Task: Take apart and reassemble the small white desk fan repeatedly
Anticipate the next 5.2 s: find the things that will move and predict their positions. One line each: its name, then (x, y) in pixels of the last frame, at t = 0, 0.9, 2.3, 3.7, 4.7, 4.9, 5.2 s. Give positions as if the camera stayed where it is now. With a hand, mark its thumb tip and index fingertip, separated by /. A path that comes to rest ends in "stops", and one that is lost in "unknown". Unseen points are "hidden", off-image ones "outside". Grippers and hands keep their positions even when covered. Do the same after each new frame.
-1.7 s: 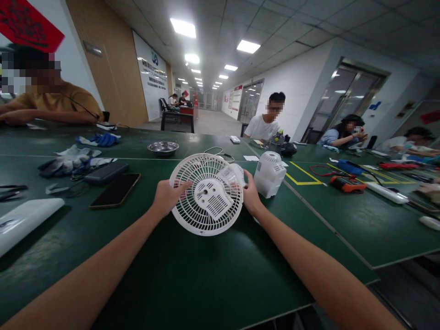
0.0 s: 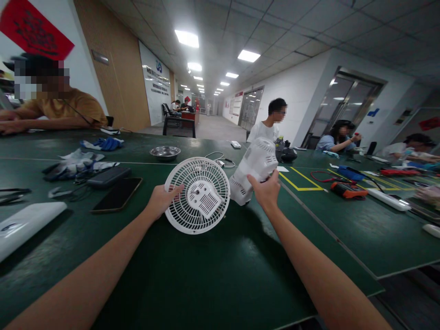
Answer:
small white vented motor cover: (240, 191) (276, 165) (279, 165) (237, 183) (230, 181) stops
large white fan base housing: (256, 167) (268, 181) stops
left hand: (184, 187)/(182, 189) (184, 187)/(182, 190) (184, 187)/(182, 189) (184, 186)/(182, 189) (174, 177)/(181, 188) (174, 178)/(184, 195) (170, 178)/(185, 187)
right hand: (249, 176)/(267, 169) (268, 179)/(283, 173) (275, 175)/(294, 165) (236, 193)/(245, 184) (224, 192)/(216, 195) (226, 193)/(227, 187) (222, 199)/(228, 187)

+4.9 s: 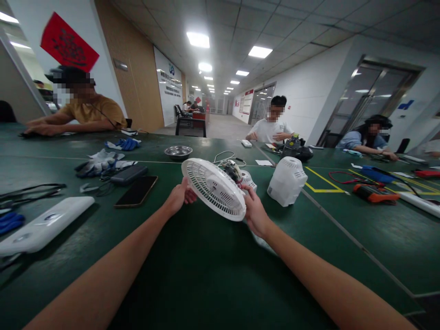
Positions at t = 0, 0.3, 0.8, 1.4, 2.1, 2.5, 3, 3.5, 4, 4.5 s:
white round fan grille with motor: (214, 189) (212, 196) (206, 212) (207, 212) (208, 212) (208, 212) (207, 211) (207, 211) (208, 212) (211, 215)
small white vented motor cover: (247, 181) (247, 181) (247, 181) (242, 185) (248, 181) (248, 182) (244, 181) (244, 181) (244, 181) (227, 185)
left hand: (188, 177)/(196, 194) (184, 176)/(197, 186) (195, 188)/(201, 190) stops
right hand: (239, 193)/(239, 186) (235, 199)/(241, 187) (228, 216)/(231, 192) (246, 196)/(255, 176) (260, 185)/(253, 183) (261, 189)/(254, 182) (257, 186)/(250, 184) (257, 184)/(250, 184) (257, 184)/(249, 185) (236, 203)/(245, 174)

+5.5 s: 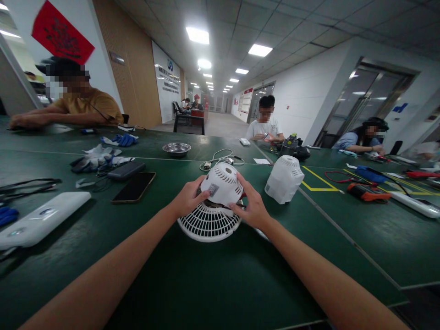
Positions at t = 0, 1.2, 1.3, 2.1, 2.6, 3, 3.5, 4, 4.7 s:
small white vented motor cover: (222, 184) (223, 185) (223, 185) (221, 185) (246, 166) (238, 182) (220, 187) (219, 187) (219, 190)
left hand: (212, 192)/(214, 183) (215, 198)/(213, 181) (215, 198)/(212, 182) (214, 198)/(210, 184) (215, 201)/(213, 177) (216, 201)/(213, 178) (216, 205)/(214, 177) stops
right hand: (231, 204)/(237, 174) (227, 201)/(239, 170) (227, 201)/(239, 169) (228, 206)/(240, 170) (248, 183)/(266, 164) (234, 202)/(258, 168) (224, 208)/(242, 171) (226, 206)/(236, 172) (227, 207)/(231, 177)

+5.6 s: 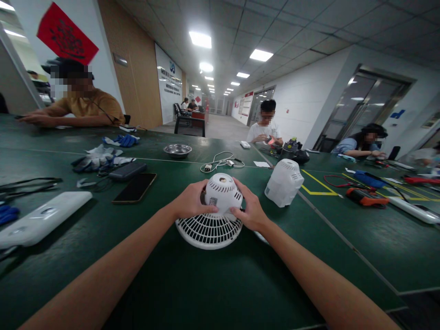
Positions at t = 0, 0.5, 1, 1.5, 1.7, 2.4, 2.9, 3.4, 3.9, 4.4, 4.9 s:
white round fan grille with motor: (209, 224) (210, 222) (210, 223) (209, 224) (214, 215) (217, 218) (218, 219) (220, 222) (218, 208) (219, 207) (220, 192)
small white vented motor cover: (223, 194) (223, 193) (223, 193) (223, 194) (226, 194) (225, 194) (225, 195) (229, 195) (231, 188) (233, 188) (239, 187)
left hand: (216, 208)/(219, 186) (216, 207)/(217, 189) (214, 207)/(217, 187) (212, 210)/(217, 190) (212, 202)/(217, 178) (220, 215)/(221, 175) (221, 217)/(220, 174) (226, 214)/(225, 176) (205, 186)/(203, 179) (199, 182)/(202, 180) (201, 178)/(203, 182)
right hand: (231, 208)/(234, 178) (229, 209)/(234, 176) (229, 209)/(234, 175) (228, 211)/(234, 176) (232, 210)/(237, 176) (235, 216)/(231, 181) (231, 217)/(231, 181) (228, 205)/(232, 181) (236, 198)/(239, 173) (235, 206)/(245, 172) (245, 188)/(233, 188)

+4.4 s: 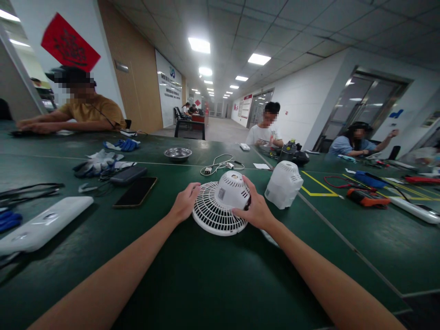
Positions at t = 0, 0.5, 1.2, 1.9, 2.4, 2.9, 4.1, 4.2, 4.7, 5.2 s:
white round fan grille with motor: (219, 211) (219, 196) (222, 204) (211, 196) stops
small white vented motor cover: (232, 191) (239, 191) (244, 186) (253, 192) (253, 192) (253, 192) (292, 167) (292, 167) (253, 174) (246, 188)
large white fan base housing: (284, 184) (284, 184) (284, 184) (284, 184) (280, 180) (283, 167) (285, 186) stops
left hand: (199, 186)/(202, 184) (201, 182)/(203, 186) (207, 189)/(205, 191) (198, 188)/(195, 189) stops
right hand: (235, 209)/(244, 175) (244, 191)/(232, 191) (245, 193)/(250, 181) (279, 181)/(289, 168) (272, 188)/(290, 180) (272, 177)/(293, 170) (285, 178)/(300, 172) (285, 178)/(302, 171) (256, 188)/(266, 173) (246, 198)/(255, 189)

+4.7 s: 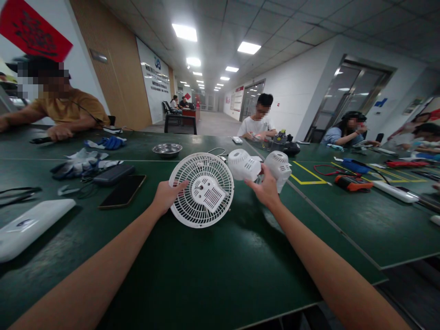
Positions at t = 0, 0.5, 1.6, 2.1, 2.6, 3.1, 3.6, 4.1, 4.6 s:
small white vented motor cover: (244, 166) (239, 180) stops
left hand: (189, 182)/(186, 184) (188, 183)/(187, 184) (189, 183)/(186, 185) (188, 183)/(186, 184) (188, 183)/(186, 185) (188, 183)/(186, 184) (189, 183)/(187, 185) (189, 182)/(187, 185) (172, 170)/(183, 185)
right hand: (248, 180)/(258, 164) (239, 191)/(247, 181) (266, 176)/(284, 168) (265, 181)/(284, 172) (266, 181)/(283, 172) (246, 182)/(255, 165) (238, 188)/(245, 169) (223, 188)/(212, 201) (228, 186)/(229, 180)

